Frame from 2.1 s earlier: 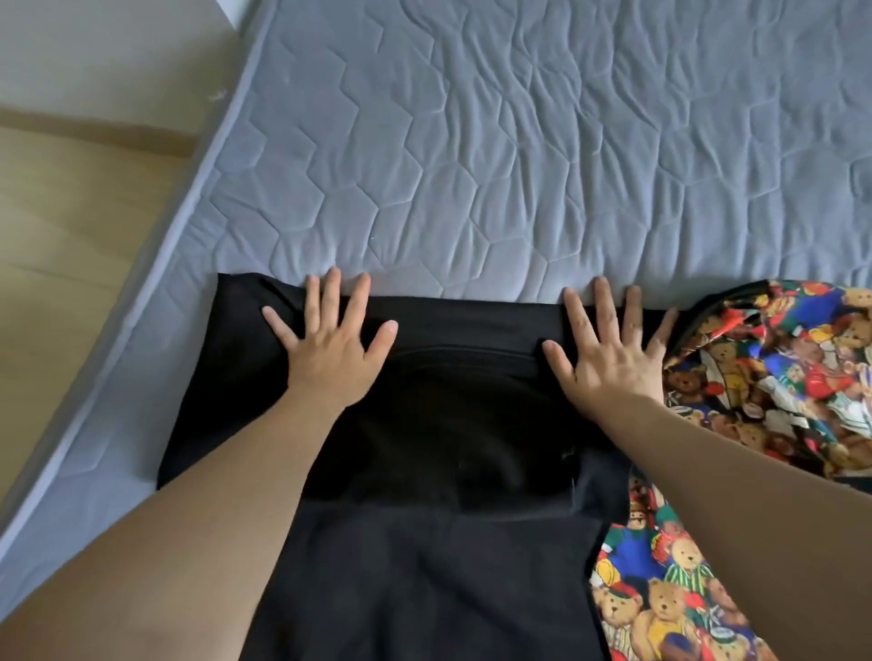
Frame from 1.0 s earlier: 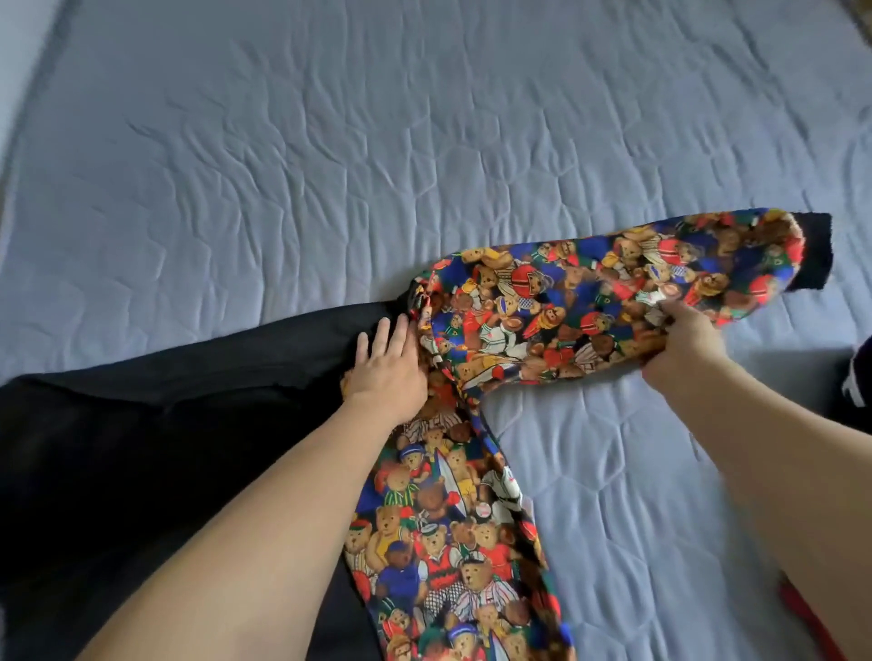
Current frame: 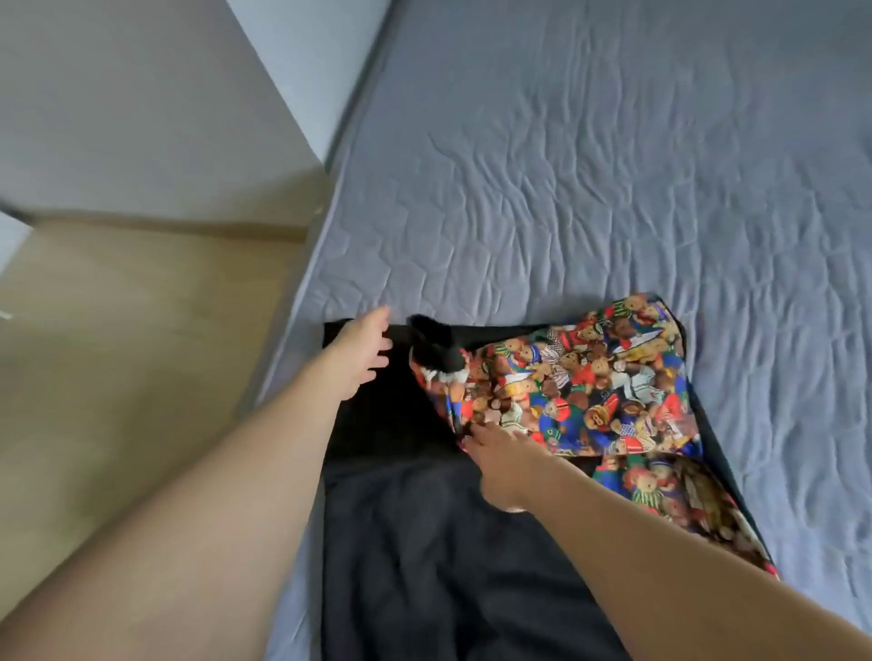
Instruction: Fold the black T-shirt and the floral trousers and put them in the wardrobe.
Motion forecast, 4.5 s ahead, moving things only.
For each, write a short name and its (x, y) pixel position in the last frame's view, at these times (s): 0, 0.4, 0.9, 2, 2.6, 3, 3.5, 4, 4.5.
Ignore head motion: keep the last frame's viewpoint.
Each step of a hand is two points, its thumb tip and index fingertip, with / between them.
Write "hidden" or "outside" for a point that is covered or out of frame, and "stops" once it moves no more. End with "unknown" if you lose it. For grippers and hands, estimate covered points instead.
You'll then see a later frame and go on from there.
black top with colorful teddy-bear print: (497, 525) (509, 500) (485, 484) (504, 477) (509, 481) (503, 475) (514, 486) (505, 514) (496, 504)
left hand: (387, 308)/(390, 326) (399, 391)/(376, 398) (378, 352)/(350, 329) (546, 437)/(519, 374) (608, 334)/(589, 307) (647, 300)/(636, 311) (625, 380)/(616, 338) (478, 507)/(452, 460) outside
right hand: (489, 466)/(466, 430) (499, 419)/(504, 384) (552, 389)/(580, 357) (645, 306)/(616, 297) (650, 415)/(670, 416) (668, 416)/(665, 437) (681, 448)/(679, 461) (693, 565)/(732, 556) outside

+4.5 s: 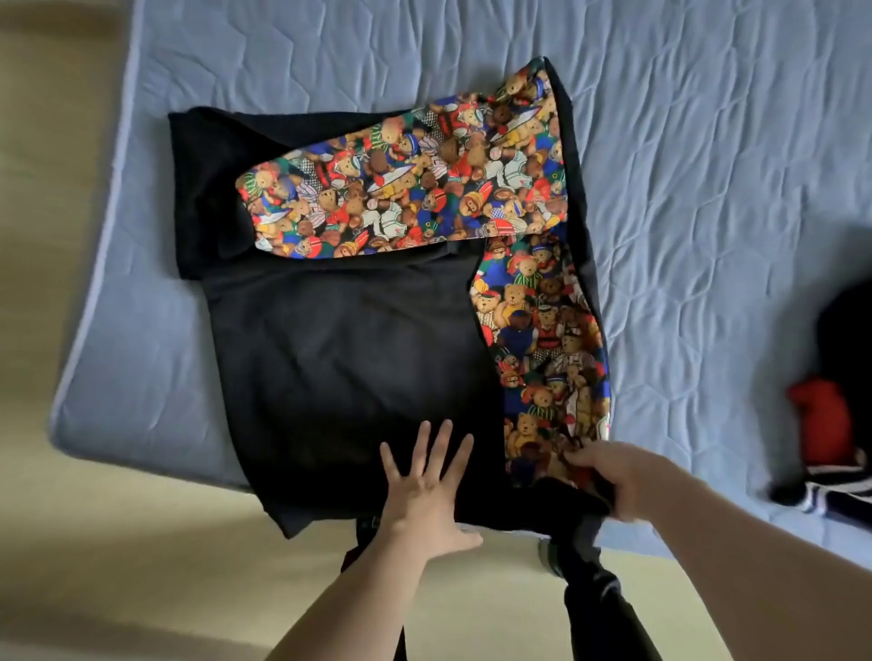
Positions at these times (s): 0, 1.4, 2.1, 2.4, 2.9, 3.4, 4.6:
black top with colorful teddy-bear print: (395, 307) (376, 209) (378, 188) (375, 192) (397, 210) (397, 210) (383, 192)
left hand: (480, 531)/(465, 432) (228, 171)/(177, 159) (179, 99)/(172, 115) (289, 127)/(269, 95) (337, 195)/(326, 147) (352, 189)/(337, 140) (232, 142)/(238, 160)
right hand: (567, 460)/(559, 464) (511, 136)/(555, 138) (562, 79)/(584, 78) (474, 99)/(499, 42) (423, 173)/(438, 131) (428, 168)/(439, 126) (373, 197)/(367, 193)

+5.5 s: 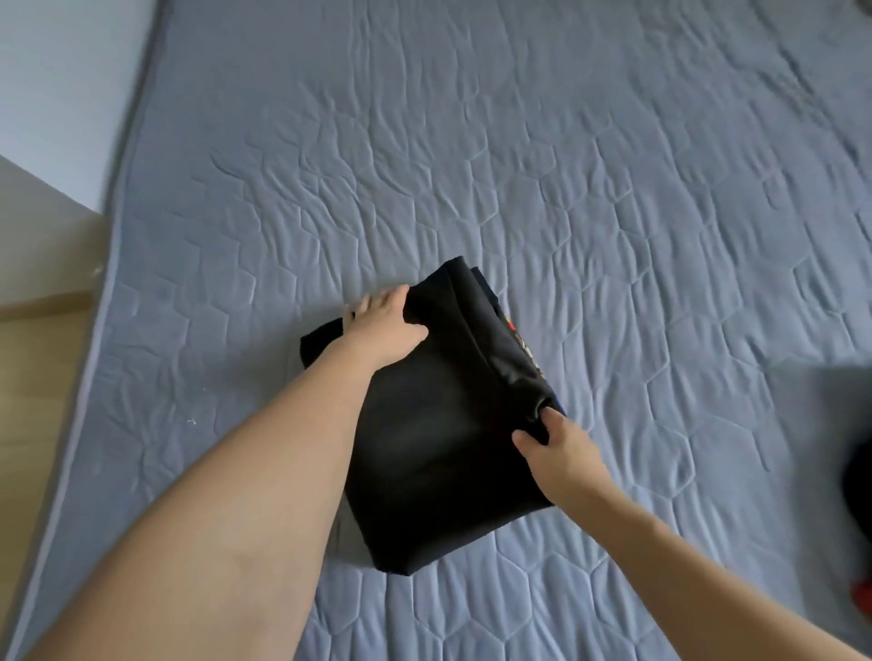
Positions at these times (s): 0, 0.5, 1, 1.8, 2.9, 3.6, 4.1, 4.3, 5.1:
black top with colorful teddy-bear print: (443, 423) (446, 423) (451, 428) (455, 438) (418, 512) hidden hidden hidden hidden
left hand: (419, 324)/(403, 282) (453, 303)/(443, 312) (480, 301)/(471, 290) (487, 289)/(464, 280) (399, 332)/(348, 365) unknown
right hand: (520, 427)/(523, 428) (490, 406)/(517, 376) (504, 419)/(507, 406) (544, 417)/(543, 417) (436, 479)/(462, 468) unknown

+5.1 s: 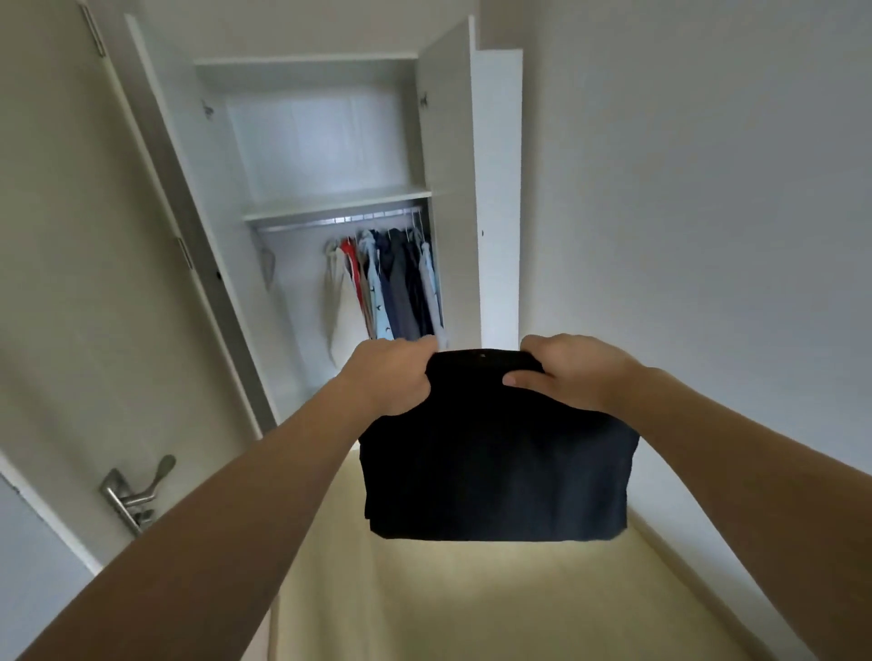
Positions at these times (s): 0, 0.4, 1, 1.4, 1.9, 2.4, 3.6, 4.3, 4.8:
black top with colorful teddy-bear print: (497, 450) (404, 350) (346, 273) (347, 244) (348, 199) (311, 181) (281, 201) stops
left hand: (418, 363)/(420, 361) (349, 292)/(359, 292) (311, 230)/(314, 228) (316, 209)/(322, 206) (313, 173)/(317, 176) (272, 149)/(275, 151) (276, 191)/(273, 192) (271, 186)/(264, 188) (269, 192)/(261, 193)
right hand: (504, 375)/(531, 369) (409, 294)/(427, 287) (349, 229)/(361, 223) (360, 208)/(359, 204) (354, 162)/(343, 156) (303, 139)/(297, 133) (287, 186)/(293, 183) stops

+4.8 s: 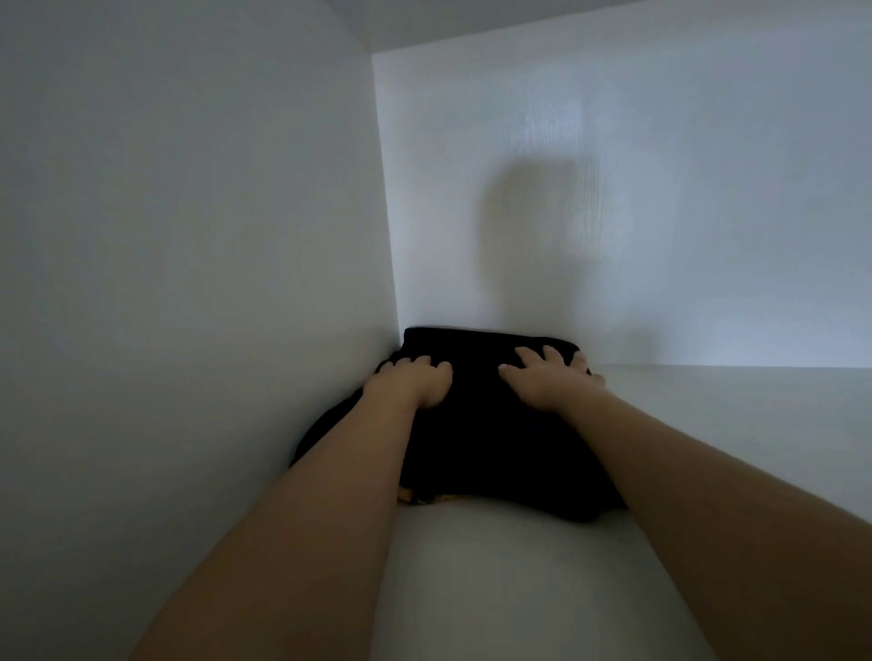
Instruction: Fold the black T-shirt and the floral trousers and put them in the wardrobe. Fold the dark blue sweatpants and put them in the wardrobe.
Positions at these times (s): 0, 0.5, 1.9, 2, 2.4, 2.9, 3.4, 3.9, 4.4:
left hand: (443, 364)/(422, 357) (570, 329)/(550, 312) unknown
right hand: (503, 365)/(521, 344) (763, 406)/(769, 350) unknown

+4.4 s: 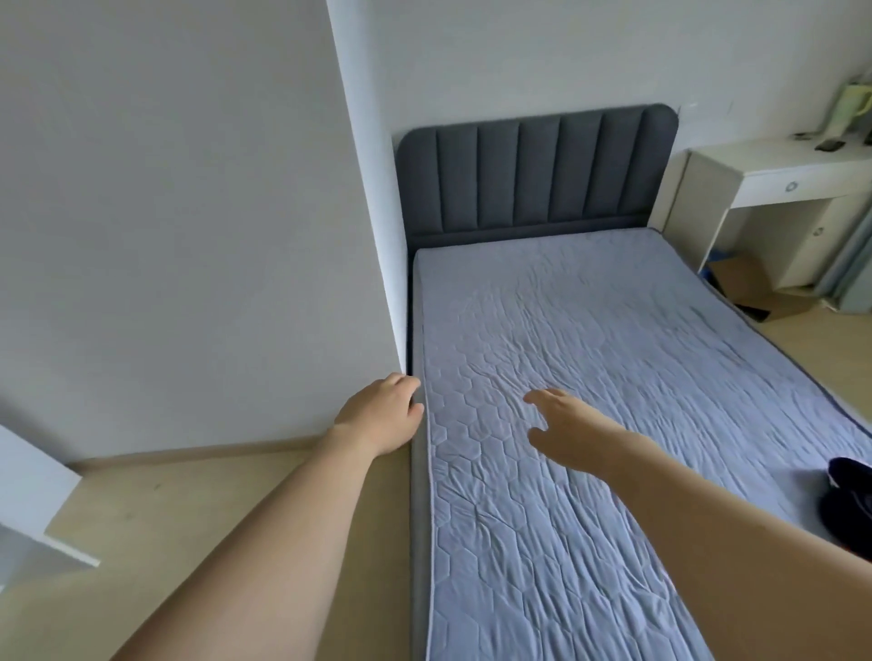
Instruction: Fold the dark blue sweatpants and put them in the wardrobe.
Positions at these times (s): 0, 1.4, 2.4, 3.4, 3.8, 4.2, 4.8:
dark blue sweatpants with white stripes: (849, 504) (849, 504) (860, 568) outside (739, 351) (684, 294) (687, 320)
left hand: (417, 397)/(417, 379) (855, 435)/(821, 419) outside outside outside/(861, 213) outside outside
right hand: (529, 424)/(523, 390) outside outside outside outside outside outside

